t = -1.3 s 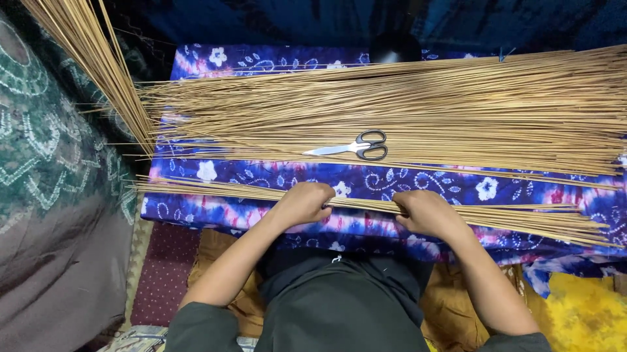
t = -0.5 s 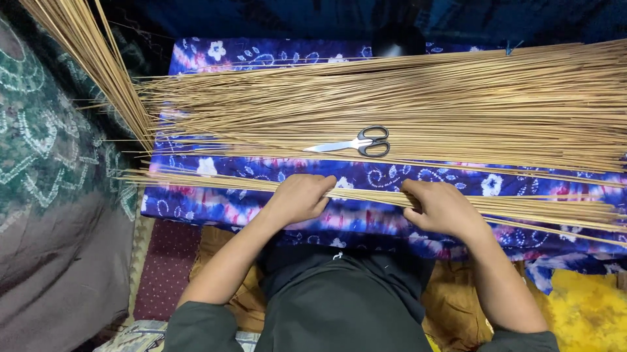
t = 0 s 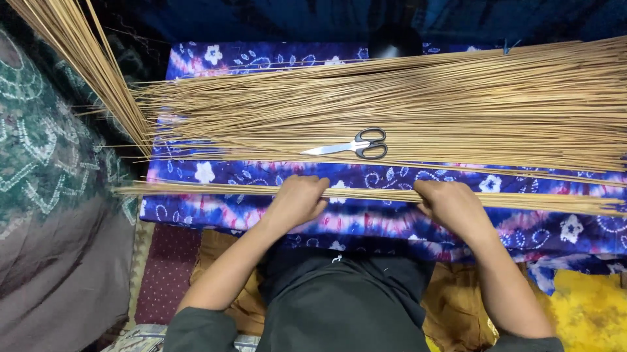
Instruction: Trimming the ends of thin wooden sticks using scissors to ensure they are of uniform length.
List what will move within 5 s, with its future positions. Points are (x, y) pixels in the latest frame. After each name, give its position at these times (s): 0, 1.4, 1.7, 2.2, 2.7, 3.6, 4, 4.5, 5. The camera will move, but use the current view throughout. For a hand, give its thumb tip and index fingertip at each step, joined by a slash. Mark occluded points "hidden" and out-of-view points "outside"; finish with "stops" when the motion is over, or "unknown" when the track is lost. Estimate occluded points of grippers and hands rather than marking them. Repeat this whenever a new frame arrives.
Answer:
black-handled scissors: (354, 146) (359, 142) (357, 145) (388, 103) (388, 117) stops
single thin wooden stick: hidden hidden hidden hidden (368, 138) (384, 116) (375, 116) (378, 118) (374, 115)
left hand: (321, 199)/(322, 190) (337, 124)/(335, 120) (324, 106)/(327, 105) (359, 145)/(358, 137) (358, 138)/(357, 138) (347, 123)/(348, 121) (348, 117)/(350, 115) (351, 130)/(343, 135) (326, 108)/(334, 108)
right hand: (425, 207)/(418, 191) (381, 152)/(377, 135) (381, 149)/(378, 140) (407, 111)/(411, 99) (378, 141)/(377, 138) (427, 114)/(421, 112) (406, 118)/(390, 120) (441, 114)/(432, 110) (433, 112)/(415, 111)

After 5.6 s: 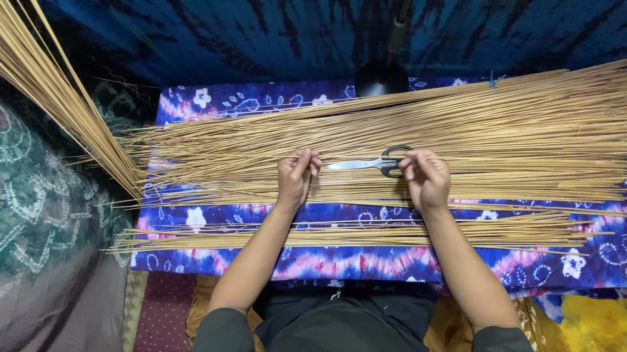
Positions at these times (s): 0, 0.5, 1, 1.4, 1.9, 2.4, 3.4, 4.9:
left hand: (306, 150)/(316, 152) (329, 164)/(327, 170) (318, 156)/(315, 167) (329, 162)/(318, 175) (332, 166)/(314, 176) (330, 163)/(316, 173) (328, 156)/(327, 160) (331, 156)/(340, 156)
right hand: (422, 154)/(410, 153) (409, 157)/(393, 156) (437, 149)/(422, 151) (414, 157)/(399, 158) (423, 158)/(404, 160) (404, 162)/(392, 160) (425, 155)/(412, 154) (433, 156)/(417, 157)

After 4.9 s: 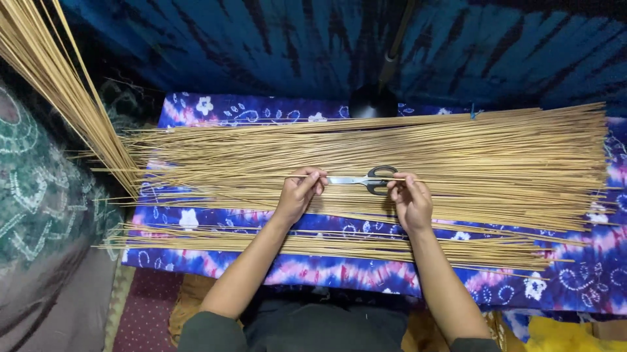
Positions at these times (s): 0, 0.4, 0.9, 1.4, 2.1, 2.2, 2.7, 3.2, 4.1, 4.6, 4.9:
left hand: (317, 171)/(325, 171) (314, 178)/(323, 176) (314, 178)/(323, 173) (306, 174)/(312, 176) (321, 183)/(313, 189) (324, 186)/(315, 190) (323, 184)/(309, 191) (303, 169)/(296, 175) (310, 173)/(315, 174) (319, 179)/(322, 181) (308, 172)/(312, 173)
right hand: (412, 177)/(397, 177) (416, 174)/(396, 177) (411, 174)/(393, 178) (422, 174)/(401, 178) (391, 182)/(379, 185) (390, 183)/(379, 186) (397, 181)/(385, 184) (424, 178)/(412, 178) (417, 174)/(403, 174) (399, 179)/(385, 178) (437, 174)/(418, 175)

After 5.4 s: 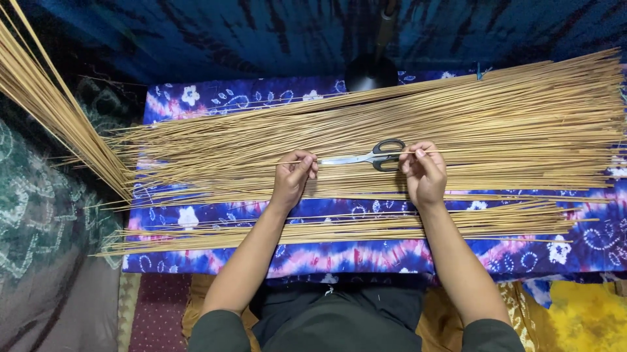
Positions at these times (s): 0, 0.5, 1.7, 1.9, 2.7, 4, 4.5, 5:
single thin wooden stick: (353, 156) (352, 157) (352, 174) (352, 174) (353, 164) stops
left hand: (311, 156)/(316, 156) (309, 155)/(315, 155) (321, 178)/(332, 174) (321, 178)/(334, 174) (318, 164)/(321, 161) (319, 165)/(325, 163) (317, 162)/(319, 161) (329, 167)/(329, 161)
right hand: (420, 149)/(414, 147) (413, 146)/(404, 145) (391, 159)/(383, 163) (391, 159)/(383, 164) (390, 160)/(381, 159) (415, 149)/(402, 153) (430, 146)/(416, 148) (401, 154)/(388, 154)

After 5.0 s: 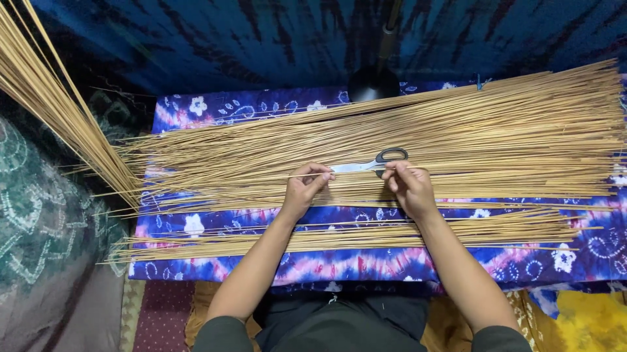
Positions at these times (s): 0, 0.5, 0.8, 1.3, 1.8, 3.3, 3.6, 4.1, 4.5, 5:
right hand: (401, 163)/(389, 164) (396, 167)/(383, 167) (409, 162)/(394, 165) (410, 163)/(397, 165) (411, 166)/(398, 166) (406, 170)/(394, 171) (404, 174)/(391, 173) (392, 183)/(381, 182) (391, 185)/(379, 186) (390, 187)/(377, 188)

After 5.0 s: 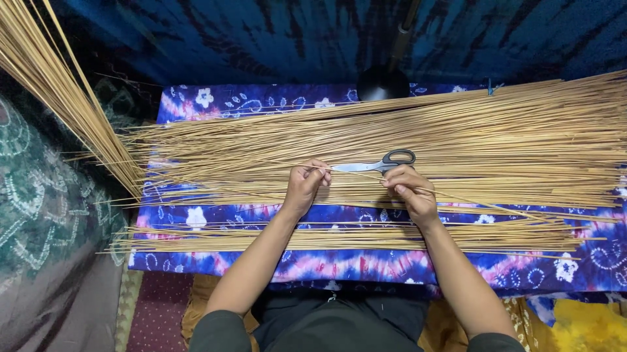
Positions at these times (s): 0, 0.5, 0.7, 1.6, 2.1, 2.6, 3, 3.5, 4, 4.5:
left hand: (325, 169)/(329, 168) (326, 170)/(332, 168) (326, 171)/(331, 169) (328, 170)/(331, 171) (334, 171)/(336, 170) (340, 182)/(336, 181) (336, 179)/(332, 181) (336, 178)/(329, 182) (328, 167)/(329, 169) (321, 163)/(324, 165)
right hand: (396, 187)/(383, 187) (398, 185)/(384, 186) (397, 186)/(384, 187) (404, 182)/(389, 182) (411, 178)/(396, 179) (418, 170)/(403, 172) (414, 170)/(401, 171) (413, 170)/(400, 171) (434, 157)/(418, 162) (432, 160)/(419, 161)

